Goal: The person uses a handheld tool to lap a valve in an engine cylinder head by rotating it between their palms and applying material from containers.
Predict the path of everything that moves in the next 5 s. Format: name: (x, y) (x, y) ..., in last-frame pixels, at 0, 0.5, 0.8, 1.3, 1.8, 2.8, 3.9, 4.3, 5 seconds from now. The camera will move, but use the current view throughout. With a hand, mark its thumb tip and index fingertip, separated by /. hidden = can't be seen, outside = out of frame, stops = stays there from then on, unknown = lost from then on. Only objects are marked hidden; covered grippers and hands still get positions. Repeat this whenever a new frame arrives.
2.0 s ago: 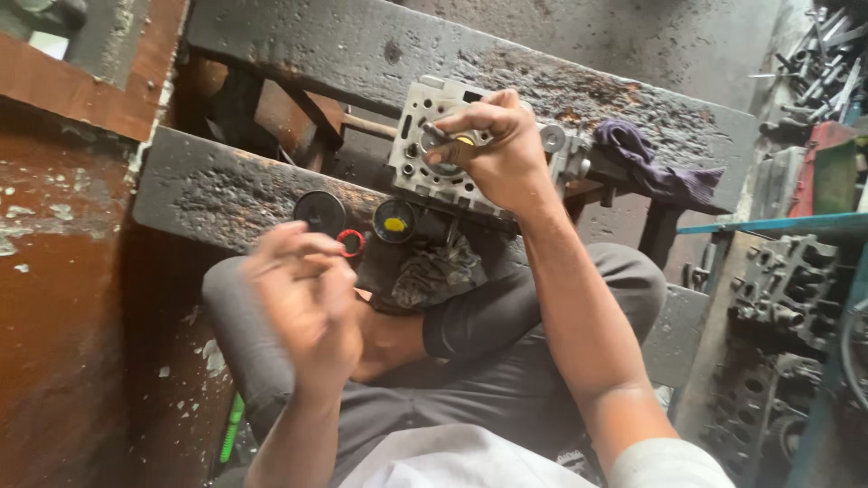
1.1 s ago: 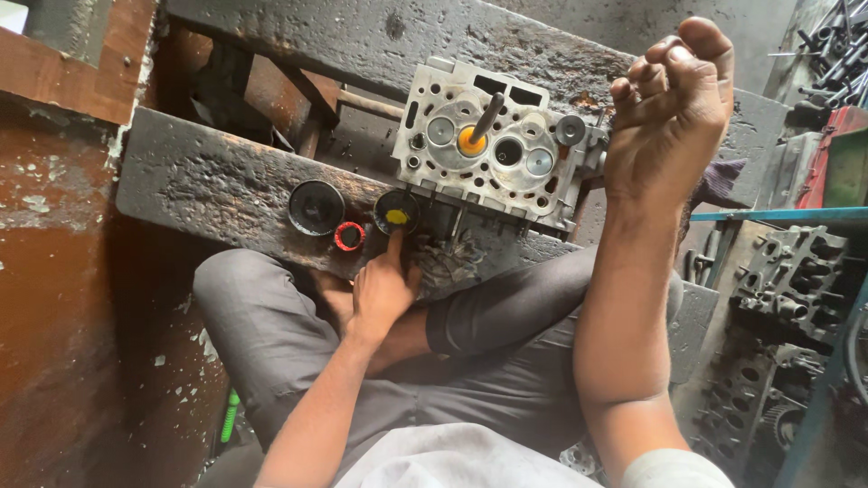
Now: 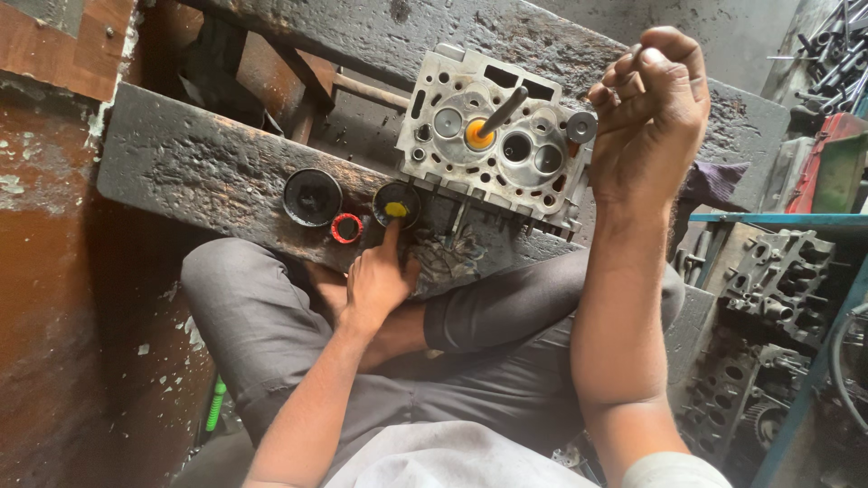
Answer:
valve lapping stick with orange suction cup: (496, 117) (496, 117) (496, 117) (496, 117) (487, 118) (492, 97) (479, 101) (479, 113) (489, 90)
left hand: (411, 260)/(392, 216) (411, 259)/(390, 217) (410, 258)/(391, 216) (408, 257)/(388, 214) (407, 256)/(387, 213) (432, 169)/(444, 114) (431, 171)/(447, 117) stops
right hand: (653, 58)/(658, 42) (645, 59)/(648, 44) (648, 58)/(647, 44) (516, 111)/(520, 76) (483, 136)/(477, 106) (480, 107)/(488, 80) (472, 121)/(498, 72) (469, 116)/(487, 78) (482, 105)/(488, 77)

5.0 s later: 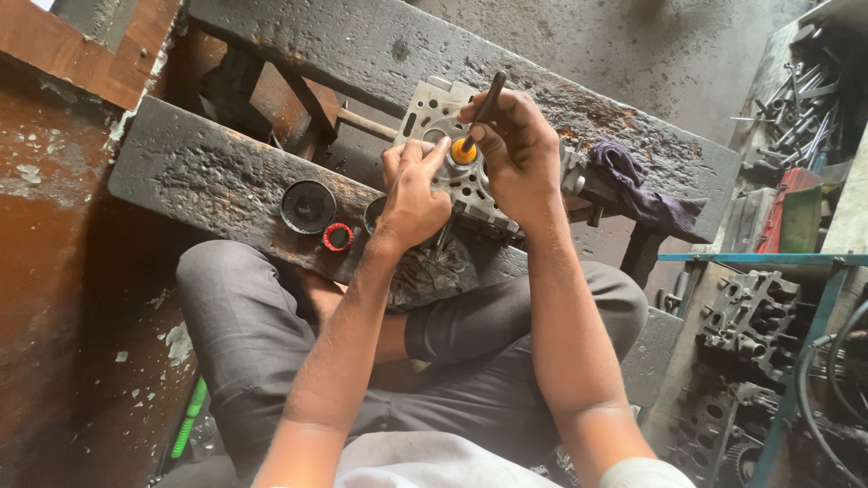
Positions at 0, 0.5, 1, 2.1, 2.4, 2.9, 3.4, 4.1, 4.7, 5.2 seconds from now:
valve lapping stick with orange suction cup: (480, 118) (479, 128) (461, 150) (468, 158) (470, 160) (476, 156) (482, 153) (518, 128) (452, 164) (480, 148)
left hand: (434, 192)/(447, 138) (429, 227)/(440, 175) (441, 289)/(429, 258) (455, 53)/outside (468, 125)/(486, 14) (456, 98)/(494, 48) (476, 92)/(499, 25) (545, 168)/(533, 80) (443, 82)/(466, 34) (460, 90)/(481, 41)
right hand: (474, 128)/(479, 105) (474, 144)/(489, 103) (469, 86)/(478, 118) (526, 102)/(528, 58) (530, 101)/(533, 72) (506, 134)/(513, 97) (521, 116)/(531, 87) (572, 59)/(599, 31) (498, 133)/(495, 104) (509, 135)/(519, 101)

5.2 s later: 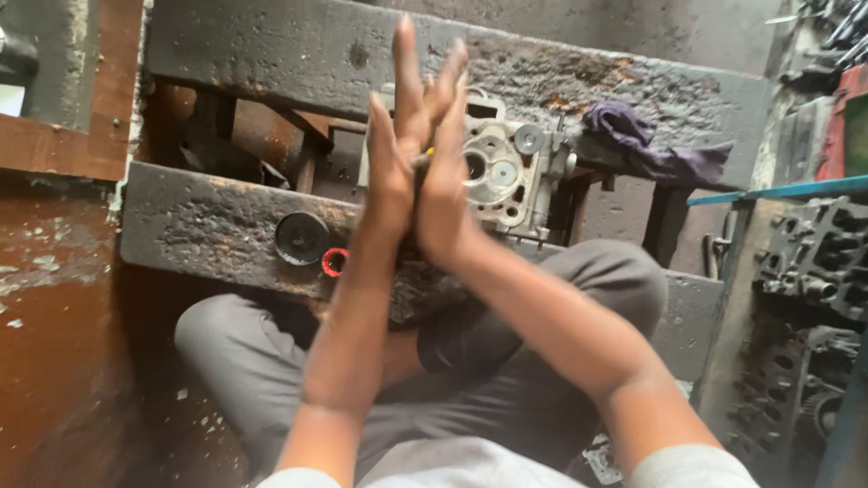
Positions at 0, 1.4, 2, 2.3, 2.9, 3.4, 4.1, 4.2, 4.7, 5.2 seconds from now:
valve lapping stick with orange suction cup: (422, 159) (426, 154) (404, 163) (436, 160) (413, 165) (417, 150) (406, 182) (406, 188) (423, 162) (416, 178)
left hand: (371, 113)/(395, 45) (452, 283)/(449, 271) stops
right hand: (448, 139)/(461, 93) (402, 161)/(437, 115) (412, 153)/(403, 151) (420, 162)/(452, 136) (411, 148)/(397, 150) (436, 154)/(425, 155) (419, 179)/(412, 163) (416, 173)/(405, 162) (409, 175)/(426, 159) (422, 167)/(412, 153)

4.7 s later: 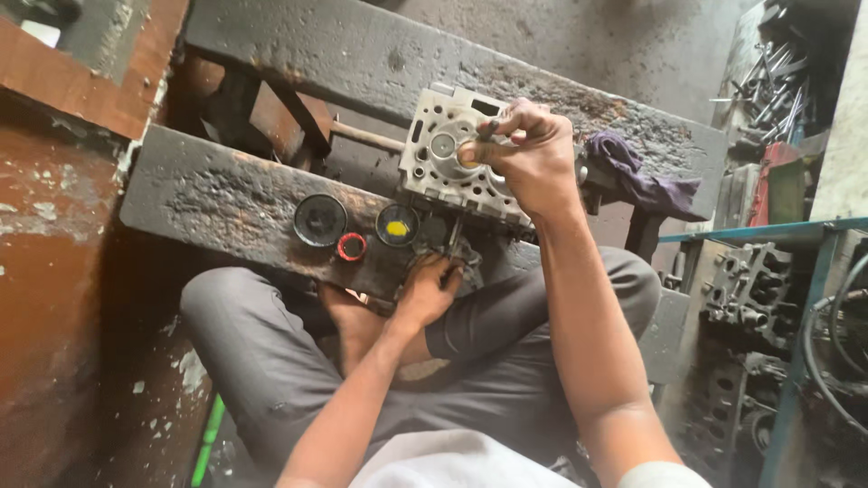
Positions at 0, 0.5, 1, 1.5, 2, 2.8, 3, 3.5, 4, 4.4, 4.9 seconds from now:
valve lapping stick with orange suction cup: (483, 138) (498, 136) (474, 150) (483, 140) (473, 142) (477, 139) (472, 140) (484, 148) (470, 151) (472, 152) (488, 151)
left hand: (459, 276)/(459, 268) (459, 275)/(459, 269) (460, 275)/(461, 268) (460, 275)/(460, 269) (460, 274)/(459, 268) (459, 275)/(459, 267) (458, 275)/(458, 269) (460, 276)/(461, 271) (460, 276)/(460, 269) (458, 276)/(459, 269) (419, 273)/(402, 258)
right hand: (467, 150)/(486, 136) (505, 127)/(500, 113) (477, 132)/(471, 129) (479, 128)/(495, 112) (500, 114)/(486, 114) (487, 120)/(497, 98) (495, 132)/(485, 123) (489, 137)/(502, 129) (469, 152)/(469, 143) (516, 108)/(492, 135) (556, 77)/(540, 118)

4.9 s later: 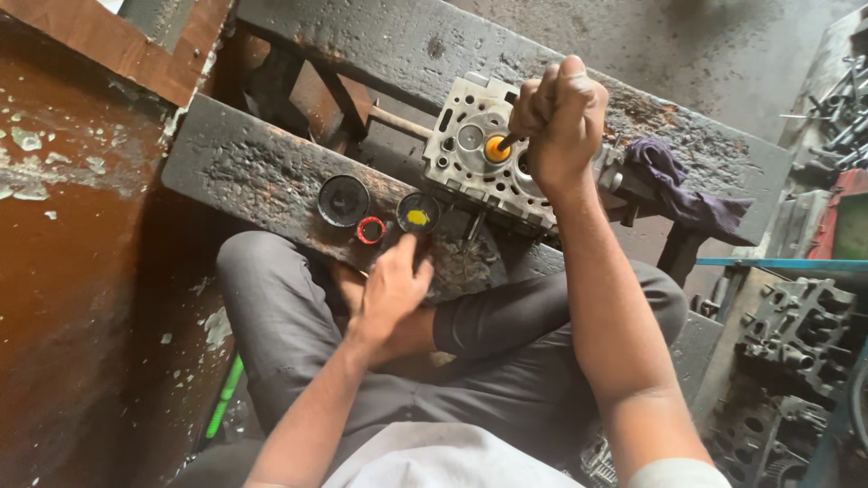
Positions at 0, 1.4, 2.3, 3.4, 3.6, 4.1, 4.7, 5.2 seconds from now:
valve lapping stick with orange suction cup: (509, 141) (514, 122) (502, 131) (502, 128) (502, 124) (503, 123) (503, 132) (500, 135)
left hand: (430, 257)/(416, 240) (420, 267)/(418, 210) (441, 190)/(460, 139) (453, 181)/(468, 143) stops
right hand: (586, 70)/(566, 112) (501, 123)/(521, 93) (507, 141)/(499, 124) (497, 139)/(497, 118) (498, 134)/(498, 114) (497, 133)/(497, 113) (498, 143)/(505, 97) (495, 142)/(501, 94)

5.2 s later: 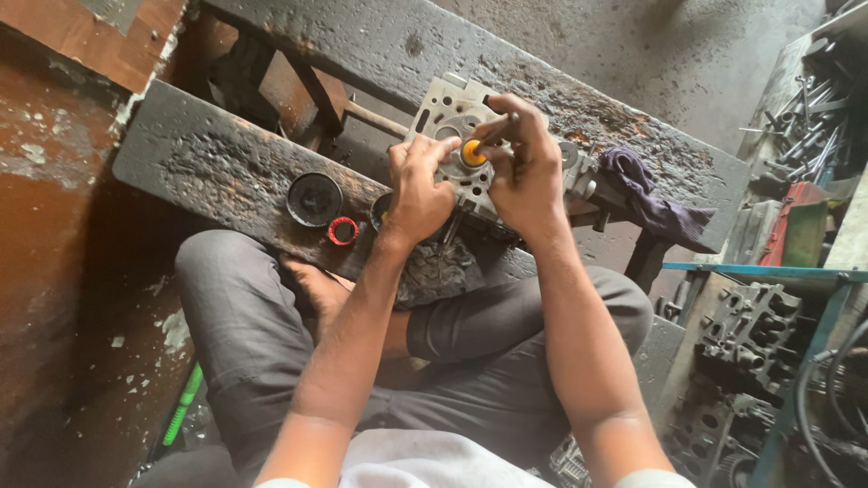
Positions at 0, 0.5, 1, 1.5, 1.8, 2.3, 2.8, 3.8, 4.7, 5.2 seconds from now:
valve lapping stick with orange suction cup: (491, 136) (497, 119) (498, 117) (498, 115) (495, 125) (495, 122) (493, 115) (485, 149) (471, 163) (481, 160)
left hand: (439, 182)/(456, 140) (436, 184)/(457, 140) (435, 187)/(459, 139) (433, 188)/(460, 139) (437, 185)/(459, 138) (436, 180)/(458, 134) (438, 180)/(461, 134) (440, 282)/(444, 264) (483, 54)/outside (486, 96)/(523, 32)
right hand: (486, 143)/(493, 94) (493, 132)/(493, 104) (492, 130)/(492, 100) (493, 129)/(491, 102) (489, 138)/(488, 118) (484, 133)/(491, 105) (490, 130)/(490, 102) (552, 89)/(540, 140) (531, 119)/(525, 73) (526, 124)/(531, 91)

